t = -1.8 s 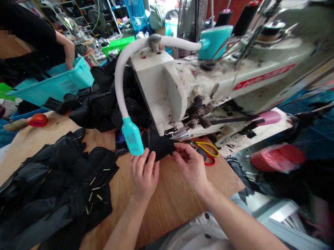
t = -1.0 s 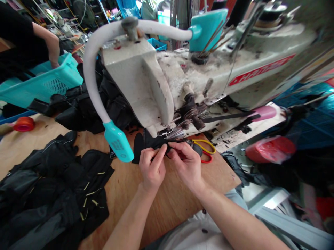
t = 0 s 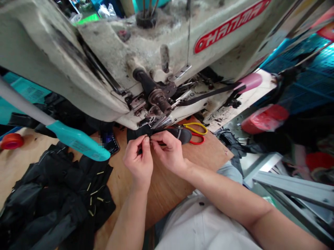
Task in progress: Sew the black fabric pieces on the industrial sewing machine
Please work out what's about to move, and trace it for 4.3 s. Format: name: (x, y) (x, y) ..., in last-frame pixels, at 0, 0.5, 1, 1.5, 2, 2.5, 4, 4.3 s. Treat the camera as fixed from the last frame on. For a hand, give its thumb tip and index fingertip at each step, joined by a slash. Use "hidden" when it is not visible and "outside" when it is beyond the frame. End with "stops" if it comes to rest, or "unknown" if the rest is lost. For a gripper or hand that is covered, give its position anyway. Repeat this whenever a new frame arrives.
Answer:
small black fabric pouch: (150, 135) (152, 134) (156, 136) (151, 137) (155, 140) (155, 140) (153, 143) (151, 142)
left hand: (146, 139)/(147, 136) (144, 136)/(144, 134) (144, 131)/(142, 131) (156, 144)/(149, 132) (148, 144)/(155, 137) (153, 146)/(158, 139) (147, 139)/(153, 133) (147, 136)/(151, 131)
right hand: (154, 141)/(151, 142) (154, 139)/(148, 140) (146, 150)/(145, 152) (164, 139)/(164, 134) (158, 148)/(157, 146) (158, 146)/(159, 145) (151, 140)/(154, 139) (149, 135)/(154, 137)

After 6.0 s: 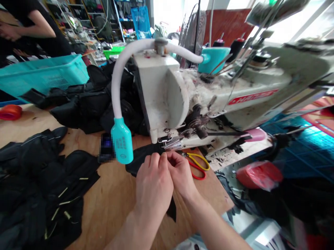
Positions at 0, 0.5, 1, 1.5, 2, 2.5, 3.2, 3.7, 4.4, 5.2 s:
small black fabric pouch: (149, 154) (149, 155) (151, 152) (149, 149) (150, 151) (151, 151) (150, 155) (147, 150) (153, 148) (153, 150)
left hand: (161, 165)/(165, 156) (159, 172)/(162, 156) (161, 166)/(166, 157) (158, 169)/(162, 157) (163, 166)/(165, 151) (157, 174)/(163, 158) (162, 177)/(163, 156) (162, 167)/(166, 153) (162, 163)/(165, 156) (163, 162)/(166, 155)
right hand: (160, 160)/(161, 161) (161, 162)/(162, 160) (164, 161)/(163, 163) (161, 159)/(163, 161) (164, 155)/(164, 156) (162, 160)/(162, 161) (162, 157)/(164, 157) (164, 159)/(163, 159) (162, 160)/(162, 161) (168, 164)/(164, 160)

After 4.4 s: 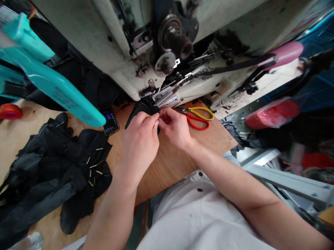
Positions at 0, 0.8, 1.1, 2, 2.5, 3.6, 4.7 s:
small black fabric pouch: (144, 109) (143, 110) (142, 106) (154, 116) (149, 114) (139, 113) (139, 113)
left hand: (155, 121)/(159, 114) (157, 120)/(160, 112) (155, 119)/(158, 112) (149, 115)/(154, 110) (143, 109)/(149, 105) (149, 124)/(153, 113) (157, 130)/(157, 116)
right hand: (158, 119)/(158, 120) (164, 122)/(159, 119) (162, 122)/(157, 116) (159, 119)/(159, 116) (156, 112)/(159, 115) (165, 123)/(161, 119) (157, 121)/(158, 115)

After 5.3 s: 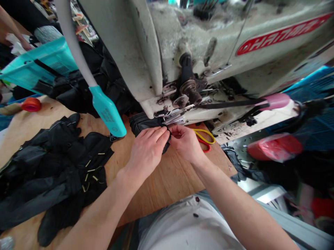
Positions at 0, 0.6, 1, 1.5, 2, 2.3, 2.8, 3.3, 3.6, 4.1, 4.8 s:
small black fabric pouch: (149, 126) (158, 129) (159, 133) (157, 129) (158, 133) (157, 134) (156, 137) (159, 132) (162, 133) (161, 150) (156, 138)
left hand: (164, 138)/(169, 132) (158, 136)/(164, 130) (157, 132)/(163, 129) (153, 128)/(155, 124) (149, 129)/(159, 122) (154, 130)/(161, 126) (154, 131)/(161, 127) (156, 131)/(161, 128) (157, 132)/(161, 130) (163, 129)/(163, 128) (154, 138)/(151, 128)
right hand: (168, 137)/(166, 135) (168, 139)/(167, 134) (167, 135)/(165, 133) (165, 131)/(164, 130) (161, 130)/(166, 130) (164, 135)/(166, 132) (166, 135)/(165, 134) (163, 131)/(163, 130) (165, 134)/(165, 133) stops

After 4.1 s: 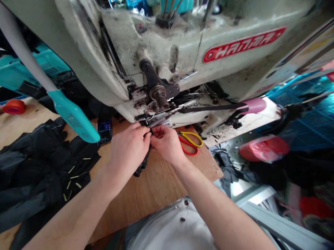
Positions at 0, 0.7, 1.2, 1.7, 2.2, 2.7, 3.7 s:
small black fabric pouch: (145, 154) (139, 143) (135, 142) (138, 141) (136, 139) (135, 134) (128, 122)
left hand: (148, 133)/(149, 132) (137, 142)/(134, 132) (123, 140)/(121, 131) (126, 143)/(123, 135) (127, 142)/(123, 134) (127, 138)/(121, 131) (114, 120)/(110, 117)
right hand: (150, 138)/(150, 135) (150, 137)/(151, 135) (143, 136)/(150, 137) (145, 133)/(151, 133) (145, 137)/(152, 141) (145, 132)/(151, 138) (162, 147)/(160, 141)

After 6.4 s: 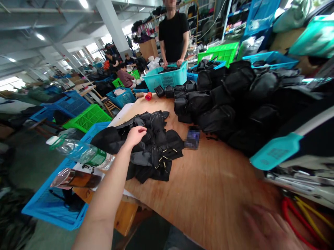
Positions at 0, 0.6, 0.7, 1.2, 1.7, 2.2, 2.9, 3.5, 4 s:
black fabric piece with zipper and flaps: (137, 128) (135, 115) (128, 106) (150, 123) (186, 182) (211, 206) (251, 242) (257, 232) (263, 245)
left hand: (147, 131)/(146, 131) (122, 104)/(121, 101) (110, 94)/(106, 90) (123, 107)/(118, 101) (158, 145)/(160, 143) (156, 145)/(158, 141) (224, 210)/(231, 197) (215, 210)/(219, 190) (222, 207)/(220, 201)

